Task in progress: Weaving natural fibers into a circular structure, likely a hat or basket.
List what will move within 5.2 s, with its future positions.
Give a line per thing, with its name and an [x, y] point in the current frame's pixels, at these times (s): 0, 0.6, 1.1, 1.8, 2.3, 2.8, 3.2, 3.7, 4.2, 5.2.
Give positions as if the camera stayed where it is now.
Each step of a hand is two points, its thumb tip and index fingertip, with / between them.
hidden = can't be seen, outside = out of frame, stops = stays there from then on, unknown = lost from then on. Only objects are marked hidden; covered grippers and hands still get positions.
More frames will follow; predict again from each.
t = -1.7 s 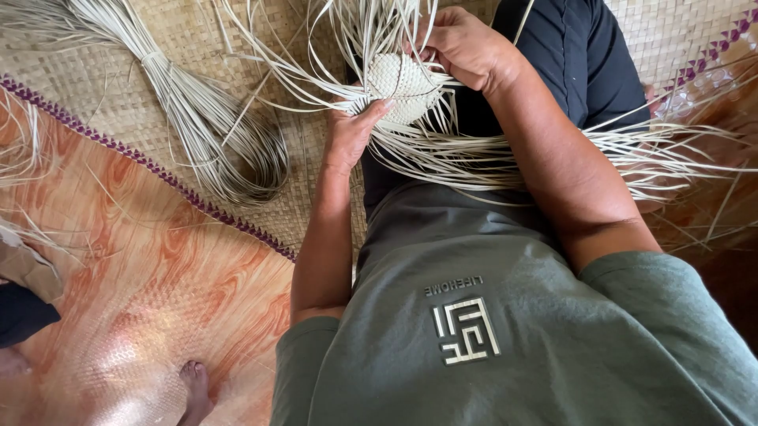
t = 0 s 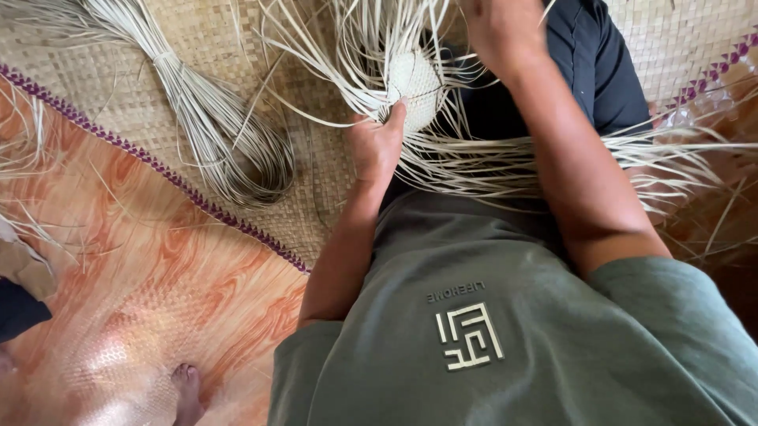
round woven straw piece with loose fiber ends: [411, 89] [414, 100] [417, 95] [422, 91] [423, 92] [426, 92] [426, 91] [429, 95] [423, 100] [415, 101]
left hand: [401, 114]/[389, 107] [410, 102]/[399, 100] [412, 106]/[400, 95] [412, 106]/[401, 93] [414, 106]/[405, 95] [414, 112]/[410, 100] [416, 111]/[410, 103] [419, 111]/[406, 105] [408, 118]/[401, 111] [406, 111]/[393, 124]

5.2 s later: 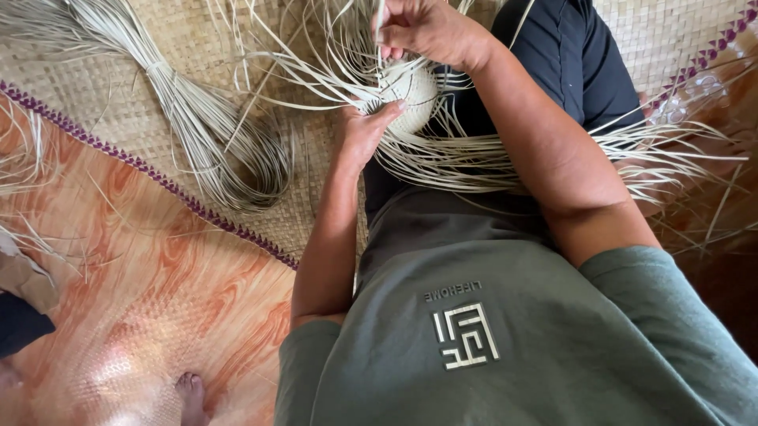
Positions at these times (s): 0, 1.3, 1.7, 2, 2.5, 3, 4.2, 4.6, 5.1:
round woven straw piece with loose fiber ends: [407, 96] [414, 93] [406, 91] [408, 87] [403, 71] [412, 67] [437, 89] [446, 84] [420, 83]
left hand: [400, 106]/[386, 119] [409, 98]/[389, 127] [378, 94]/[380, 87] [375, 91]/[374, 110] [385, 105]/[375, 109] [399, 113]/[390, 93] [426, 114]/[416, 108] [428, 108]/[420, 106] [399, 109]/[395, 105]

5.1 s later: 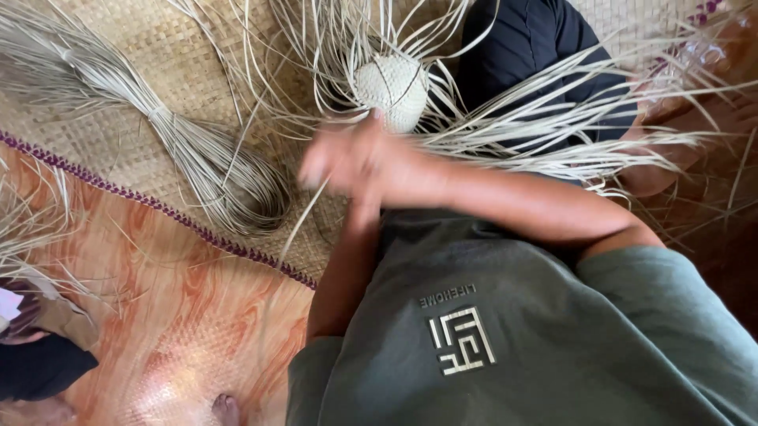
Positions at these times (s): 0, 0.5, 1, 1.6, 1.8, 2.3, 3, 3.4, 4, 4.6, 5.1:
round woven straw piece with loose fiber ends: [392, 91] [384, 114] [383, 110] [381, 107] [382, 108] [382, 109] [385, 111] [387, 111] [384, 106] [385, 109] [379, 105]
left hand: [375, 120]/[371, 116] [378, 144]/[344, 116] [373, 130]/[367, 123] [375, 118]/[366, 116] [376, 120]/[364, 119] [373, 131]/[358, 118] [376, 131]/[361, 117] [380, 124]/[374, 121] [388, 130]/[367, 114] [387, 130]/[371, 119] [363, 133]/[359, 127]
right hand: [337, 182]/[315, 185] [389, 61]/[375, 59] [394, 65]/[375, 55] [383, 44]/[377, 35] [381, 53]/[374, 48] [383, 54]/[379, 56] [395, 63]/[383, 65] [390, 67]/[386, 70] [387, 68]/[379, 66] [388, 47]/[379, 44] [406, 117]/[409, 107]

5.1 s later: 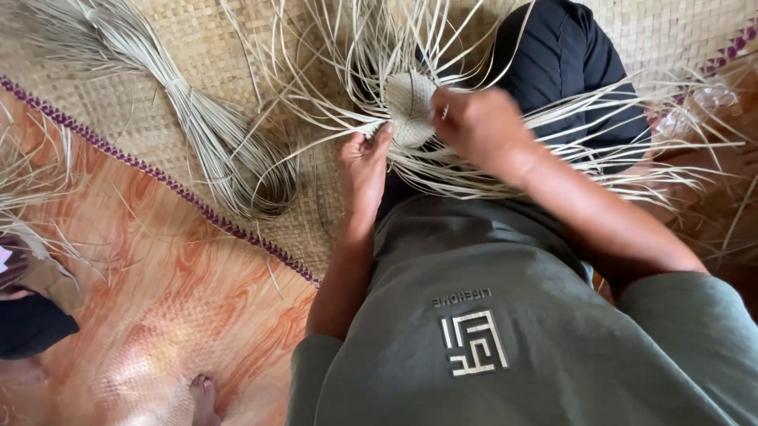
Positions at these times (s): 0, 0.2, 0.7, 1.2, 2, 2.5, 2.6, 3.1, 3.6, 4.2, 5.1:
round woven straw piece with loose fiber ends: [410, 106] [399, 101] [398, 104] [396, 103] [398, 103] [401, 103] [401, 106] [400, 106] [392, 102] [403, 94] [411, 94]
left hand: [391, 131]/[386, 125] [390, 136]/[384, 125] [366, 134]/[376, 121] [363, 150]/[350, 153] [389, 134]/[384, 129] [392, 138]/[390, 133] [387, 136]/[384, 137] [378, 142]/[377, 138] [366, 144]/[366, 137] [375, 142]/[377, 138] [381, 134]/[386, 133]
right hand: [436, 122]/[439, 112] [413, 134]/[412, 115] [417, 124]/[417, 112] [423, 119]/[412, 108] [425, 120]/[418, 108] [432, 115]/[426, 104] [424, 107]/[421, 97] [412, 105]/[393, 77] [383, 117]/[381, 122] [386, 150]/[383, 159] [411, 144]/[399, 139]

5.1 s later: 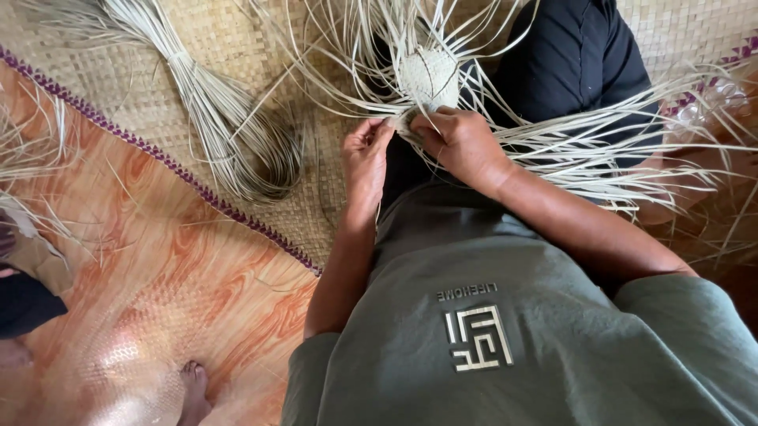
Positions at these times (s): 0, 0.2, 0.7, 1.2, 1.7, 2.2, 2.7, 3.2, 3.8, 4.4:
left hand: [393, 120]/[397, 119] [398, 119]/[403, 119] [400, 116]/[404, 115] [398, 115]/[401, 116] [397, 117]/[400, 117] [404, 120]/[406, 118] [403, 121]/[404, 118] [410, 122]/[410, 120] stops
right hand: [424, 131]/[413, 126] [426, 129]/[414, 124] [415, 124]/[409, 123] [418, 123]/[423, 124] [424, 117]/[433, 116] [419, 125]/[424, 125] [423, 132]/[418, 131] [424, 129]/[417, 129] [430, 134]/[428, 135] [420, 123]/[428, 125]

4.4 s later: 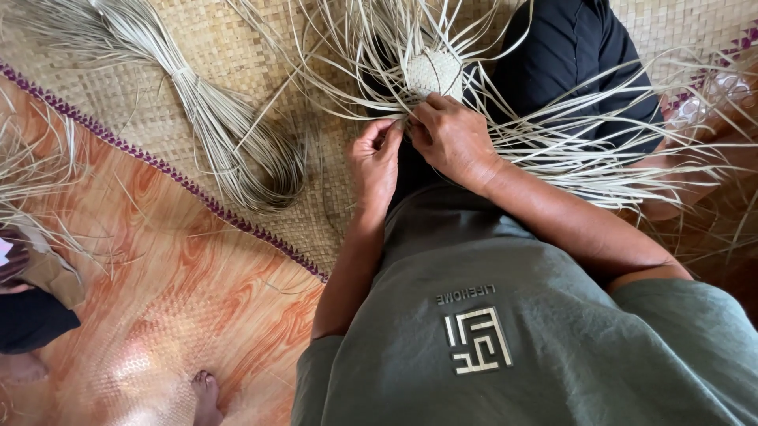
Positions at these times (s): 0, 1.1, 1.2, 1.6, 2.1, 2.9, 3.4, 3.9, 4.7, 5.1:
left hand: [405, 123]/[407, 121] [398, 137]/[389, 124] [397, 130]/[387, 115] [397, 129]/[387, 120] [398, 129]/[394, 124] [394, 123]/[388, 119] [401, 119]/[400, 120] [406, 121]/[404, 121] [409, 131]/[404, 129] [396, 127]/[388, 118]
right hand: [415, 126]/[423, 128] [388, 126]/[354, 64] [399, 106]/[385, 58] [397, 117]/[390, 119] [395, 120]/[384, 112] [419, 147]/[418, 150] [438, 126]/[436, 110] [436, 138]/[441, 142] [394, 109]/[412, 134] [403, 115]/[395, 106]

